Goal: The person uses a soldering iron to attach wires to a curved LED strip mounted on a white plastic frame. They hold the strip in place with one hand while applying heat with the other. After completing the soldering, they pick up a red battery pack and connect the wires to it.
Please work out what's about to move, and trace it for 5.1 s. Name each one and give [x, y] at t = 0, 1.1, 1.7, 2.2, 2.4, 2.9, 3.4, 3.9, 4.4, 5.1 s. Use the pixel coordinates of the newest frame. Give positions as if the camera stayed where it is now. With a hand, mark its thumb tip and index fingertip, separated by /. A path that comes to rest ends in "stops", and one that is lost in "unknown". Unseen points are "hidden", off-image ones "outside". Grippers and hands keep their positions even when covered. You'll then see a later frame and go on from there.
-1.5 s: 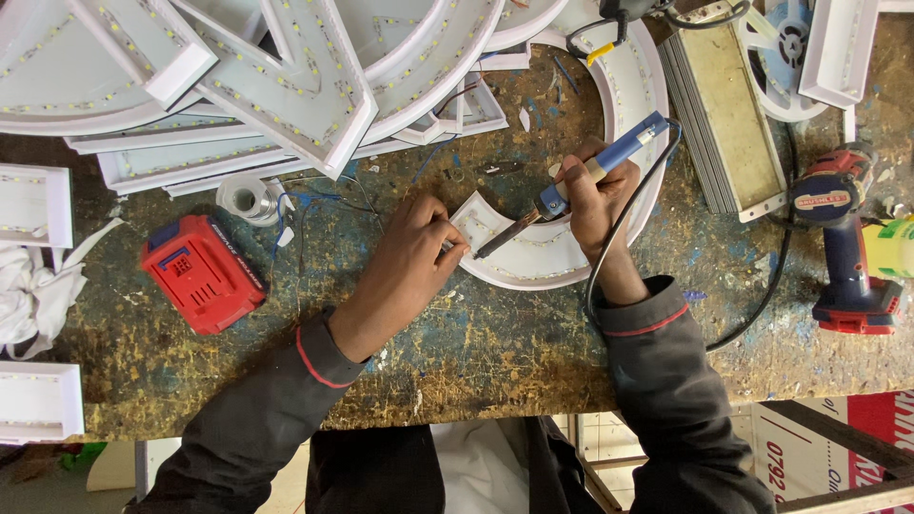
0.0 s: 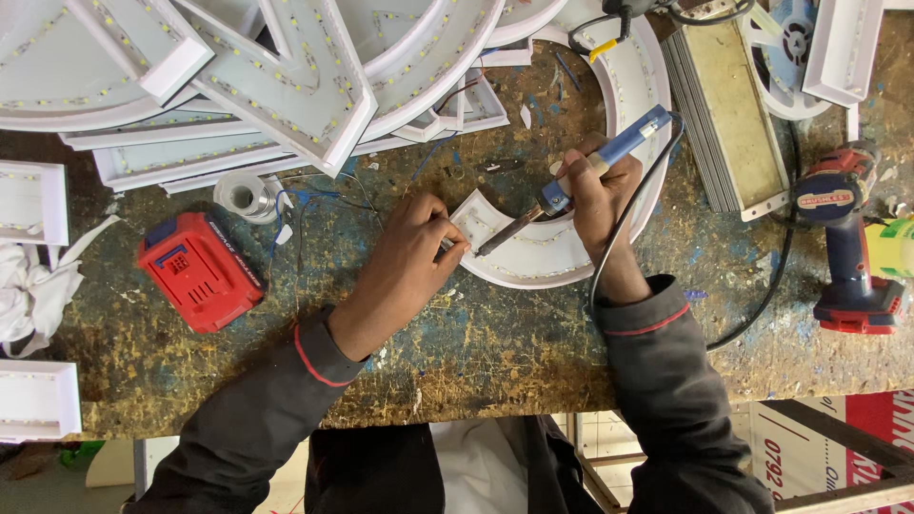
silver solder wire strand: [366, 194] [364, 195] [364, 194] [355, 191] [343, 191] [353, 203] stops
left hand: [465, 242]/[457, 249] [464, 241]/[455, 246] [466, 246]/[455, 251] [450, 239]/[447, 240] [436, 233]/[434, 233] [424, 277]/[422, 281] stops
right hand: [565, 151]/[562, 174] [565, 150]/[563, 170] [567, 148]/[563, 171] [567, 146]/[562, 171] [562, 152]/[561, 176] [578, 142]/[576, 159] [567, 150]/[564, 168] stops

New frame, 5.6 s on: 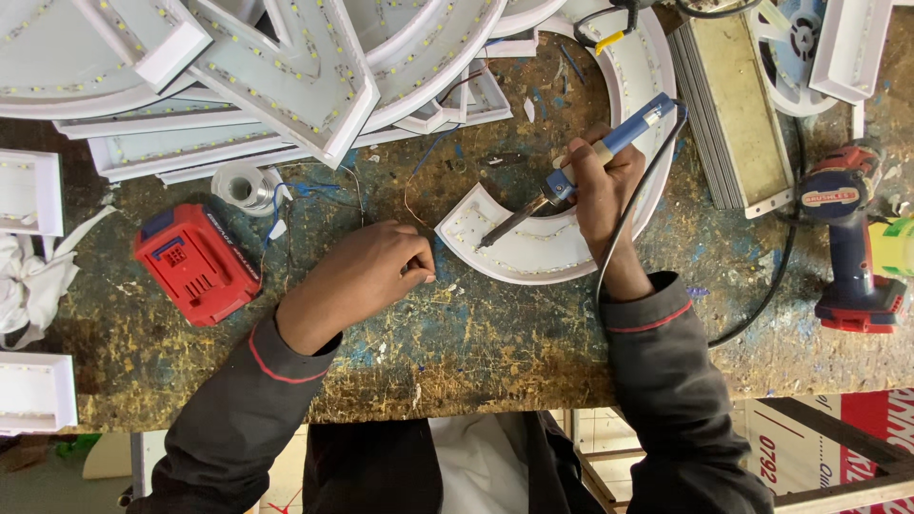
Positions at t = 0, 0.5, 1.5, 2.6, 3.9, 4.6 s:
blue soldering iron: [578, 168] [576, 170] [581, 168] [614, 172] [776, 166] [606, 179]
thin orange-red wire: [410, 208] [410, 208] [410, 208] [512, 208] [451, 232] [466, 237]
left hand: [428, 273]/[422, 280] [423, 284]/[417, 285] [336, 224]/[339, 223] [475, 205]/[481, 192] [444, 239]/[445, 237] [466, 233]/[458, 237]
right hand: [575, 139]/[571, 161] [573, 141]/[570, 164] [579, 136]/[571, 162] [525, 224]/[591, 208] [710, 206]/[720, 183] [614, 141]/[594, 171]

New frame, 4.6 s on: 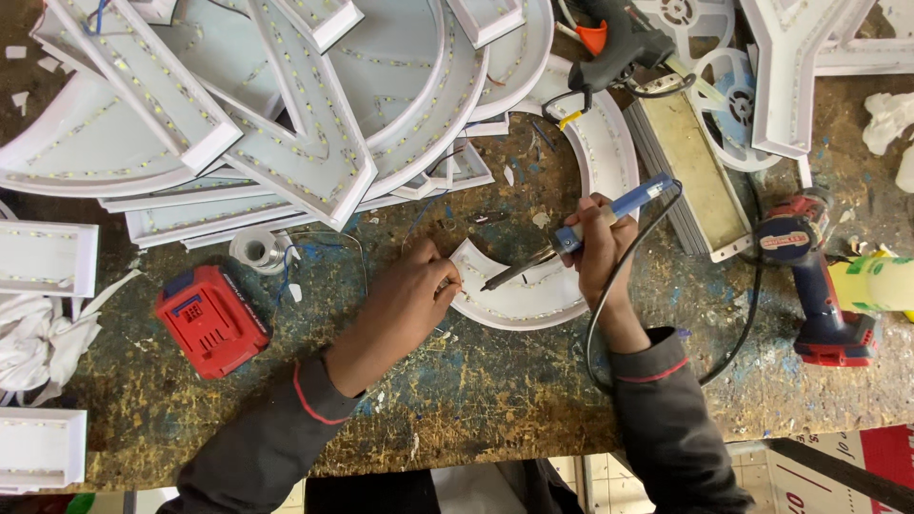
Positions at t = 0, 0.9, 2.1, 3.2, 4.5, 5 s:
blue soldering iron: [580, 231] [557, 236] [561, 241] [561, 241] [572, 236] [576, 232]
right hand: [583, 199]/[569, 225] [556, 205]/[545, 232] [559, 214]/[551, 237] [560, 212]/[554, 234] [573, 205]/[564, 228] [578, 203]/[572, 225]

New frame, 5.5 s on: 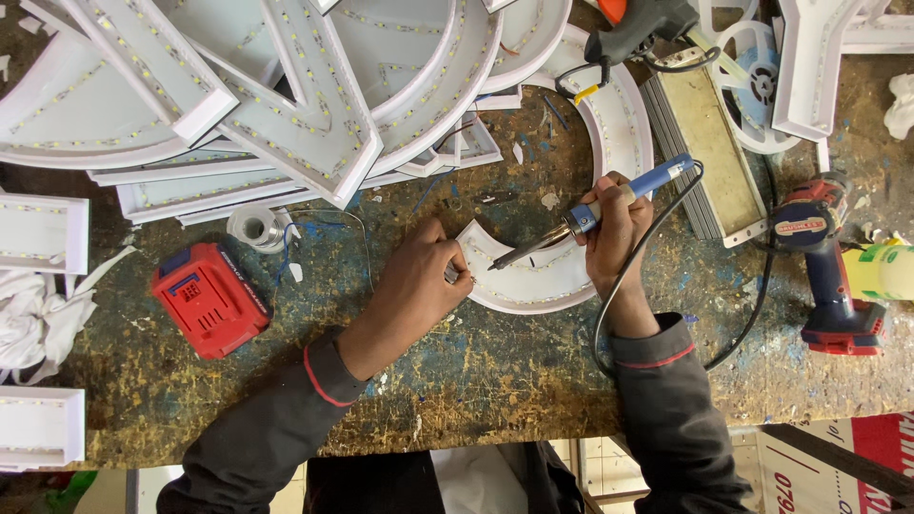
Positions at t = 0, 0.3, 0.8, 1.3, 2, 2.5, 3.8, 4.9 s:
blue soldering iron: [594, 211] [581, 222] [591, 220] [585, 225] [587, 244] [587, 239] [577, 240] [577, 240]
thin orange-red wire: [470, 277] [469, 278] [437, 262] [437, 262] [437, 262] hidden hidden hidden
thin blue wire: [288, 227] [288, 227] [320, 228] [338, 239] [434, 192] [425, 196] stops
left hand: [463, 272]/[454, 275] [465, 272]/[458, 270] [338, 223]/[336, 227] [326, 245]/[330, 234] [457, 268]/[458, 272] [466, 262]/[458, 270] [465, 265]/[453, 278] [461, 271]/[451, 280]
right hand: [600, 181]/[587, 204] [581, 192]/[569, 215] [593, 189]/[584, 211] [584, 193]/[574, 216] [583, 214]/[570, 238] [585, 209]/[576, 233] [577, 211]/[567, 234] [575, 212]/[567, 234]

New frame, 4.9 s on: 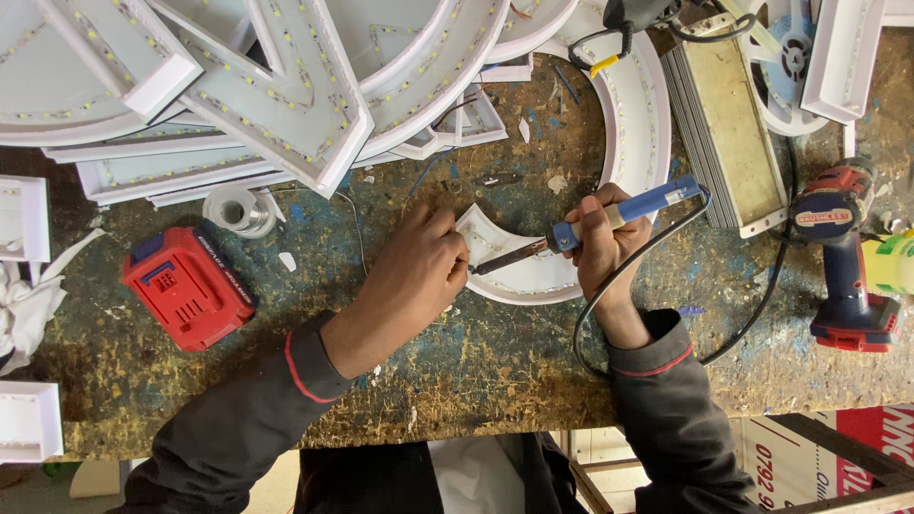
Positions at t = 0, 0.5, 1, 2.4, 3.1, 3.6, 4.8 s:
blue soldering iron: [586, 228] [587, 228] [585, 227] [585, 228] [602, 221] [597, 223] [588, 285]
right hand: [585, 199]/[574, 222] [587, 197]/[576, 222] [585, 199]/[575, 222] [583, 197]/[571, 221] [606, 187]/[591, 214] [599, 189]/[583, 216] [569, 261]/[573, 276]

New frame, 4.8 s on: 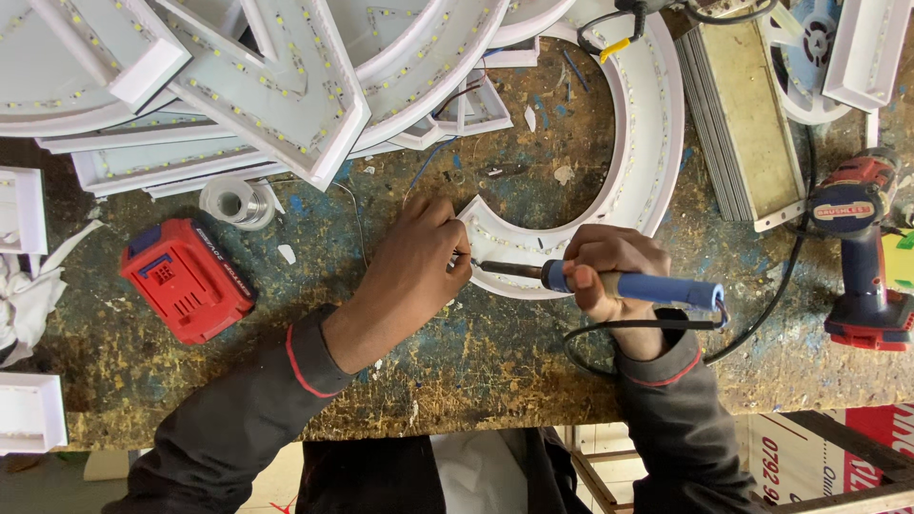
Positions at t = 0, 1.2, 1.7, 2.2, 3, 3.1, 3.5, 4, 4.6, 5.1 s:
blue soldering iron: [594, 281] [580, 299] [577, 322] [604, 314] [586, 313] [584, 311] [577, 346] [631, 327] [774, 204] [768, 173]
left hand: [465, 250]/[454, 263] [464, 248]/[454, 261] [460, 249]/[452, 262] [459, 258]/[452, 266] [458, 254]/[449, 264] [459, 255]/[450, 266] [458, 254]/[448, 263] [464, 252]/[453, 262] [467, 255]/[455, 261] [470, 292]/[475, 218]
right hand: [574, 256]/[579, 271] [556, 281]/[563, 296] [553, 310]/[553, 318] [588, 304]/[578, 303] [570, 299]/[570, 307] [573, 297]/[571, 307] [574, 333]/[561, 329] [654, 325]/[645, 325] [832, 197]/[783, 205] [818, 164]/[777, 160]

